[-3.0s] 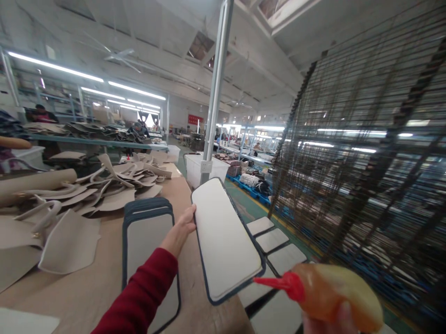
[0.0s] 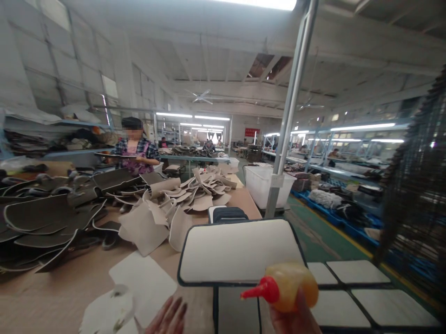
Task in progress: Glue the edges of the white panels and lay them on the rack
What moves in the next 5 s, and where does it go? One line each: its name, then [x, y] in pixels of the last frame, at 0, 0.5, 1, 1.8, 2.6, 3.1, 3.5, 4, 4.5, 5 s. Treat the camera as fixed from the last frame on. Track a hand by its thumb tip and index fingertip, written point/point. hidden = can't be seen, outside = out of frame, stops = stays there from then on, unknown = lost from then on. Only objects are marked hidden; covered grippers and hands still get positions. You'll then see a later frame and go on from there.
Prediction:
white panel with dark edging: [240, 251] [232, 273] [219, 304] [179, 318] [169, 326] [166, 332] [168, 331] [183, 322] [209, 314] [214, 317]
glue bottle with red nozzle: [287, 287] [315, 307] [351, 333] [324, 249] hidden hidden [346, 285] [359, 290] [368, 299] [360, 292]

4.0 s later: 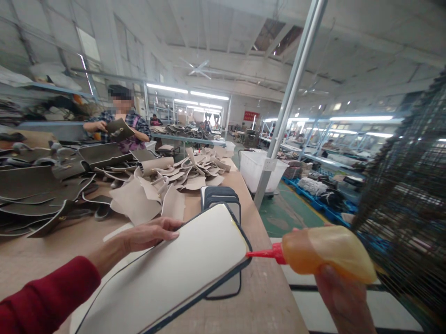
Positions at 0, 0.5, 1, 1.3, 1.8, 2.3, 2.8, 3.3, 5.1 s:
white panel with dark edging: [171, 275] [195, 271] [199, 273] [198, 273] [193, 277] [192, 279] [185, 276] [179, 263] [189, 222]
glue bottle with red nozzle: [324, 252] [330, 258] [324, 254] [322, 254] [311, 257] [304, 261] [293, 258] [278, 245] [265, 248]
left hand: [181, 238]/[196, 234] [194, 244]/[206, 236] [198, 248]/[208, 243] [197, 249]/[207, 243] [195, 246]/[205, 240] [194, 244]/[203, 238] [187, 237]/[194, 232] [180, 220]/[186, 216] [186, 192]/[184, 192]
right hand: [318, 257]/[327, 226] [325, 256]/[339, 240] [319, 249]/[337, 239] [316, 251]/[335, 238] [304, 256]/[319, 244] [298, 263]/[312, 245] [287, 260]/[295, 246] [272, 248]/[283, 227] [268, 244]/[270, 221]

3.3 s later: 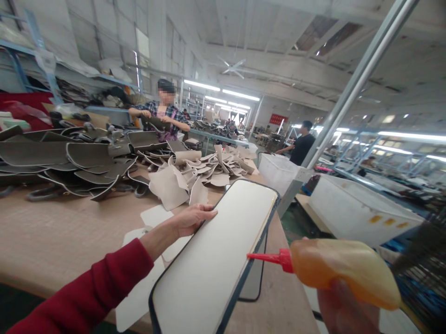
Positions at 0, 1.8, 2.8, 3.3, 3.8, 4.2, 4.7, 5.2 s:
white panel with dark edging: [218, 255] [225, 218] [208, 226] [215, 252] [224, 278] [224, 281] [215, 280] [213, 269]
glue bottle with red nozzle: [339, 269] [316, 267] [365, 252] [396, 242] [378, 238] [373, 245] [370, 257] [372, 265]
left hand: [222, 214]/[225, 212] [225, 188]/[223, 188] [211, 203]/[214, 200] [215, 227]/[224, 221] [227, 246]/[240, 240] [229, 249]/[243, 243] [224, 244]/[236, 237] [216, 237]/[226, 227]
right hand: [335, 270]/[342, 250] [326, 264]/[319, 238] unknown

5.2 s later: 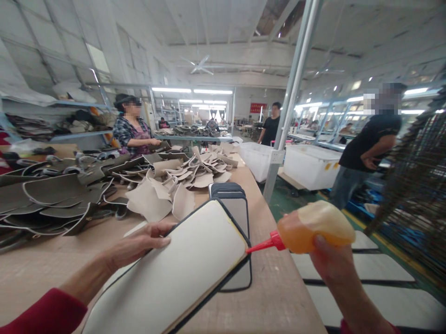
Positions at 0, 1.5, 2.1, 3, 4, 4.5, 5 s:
white panel with dark edging: [174, 274] [208, 245] [208, 245] [204, 250] [211, 245] [219, 243] [223, 244]
glue bottle with red nozzle: [314, 228] [277, 222] [309, 208] [283, 227] [273, 201] [284, 214] [295, 217]
left hand: [173, 242]/[191, 229] [201, 218]/[202, 211] [202, 219]/[204, 214] [199, 217]/[201, 209] [208, 213]/[207, 206] [218, 213]/[219, 208] [225, 214]/[227, 209]
right hand: [314, 232]/[315, 215] [271, 227]/[287, 213] [306, 206]/[316, 201] [282, 222]/[284, 218] [271, 198]/[280, 193] [276, 218]/[294, 208] [282, 227]/[309, 216]

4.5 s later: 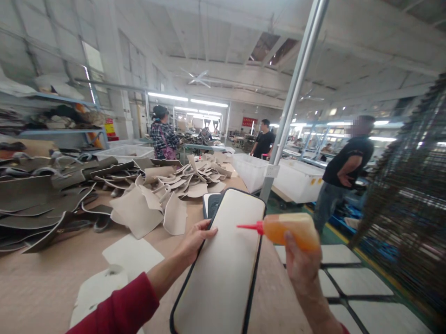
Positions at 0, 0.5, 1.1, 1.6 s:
white panel with dark edging: [223, 263] [227, 265] [253, 277] outside
glue bottle with red nozzle: [289, 231] [302, 235] [322, 310] outside
left hand: [222, 229]/[221, 223] [231, 230]/[231, 224] [258, 241]/[257, 235] [325, 281]/[325, 272]
right hand: [283, 236]/[298, 225] [291, 246]/[314, 235] [328, 306]/[347, 288] outside

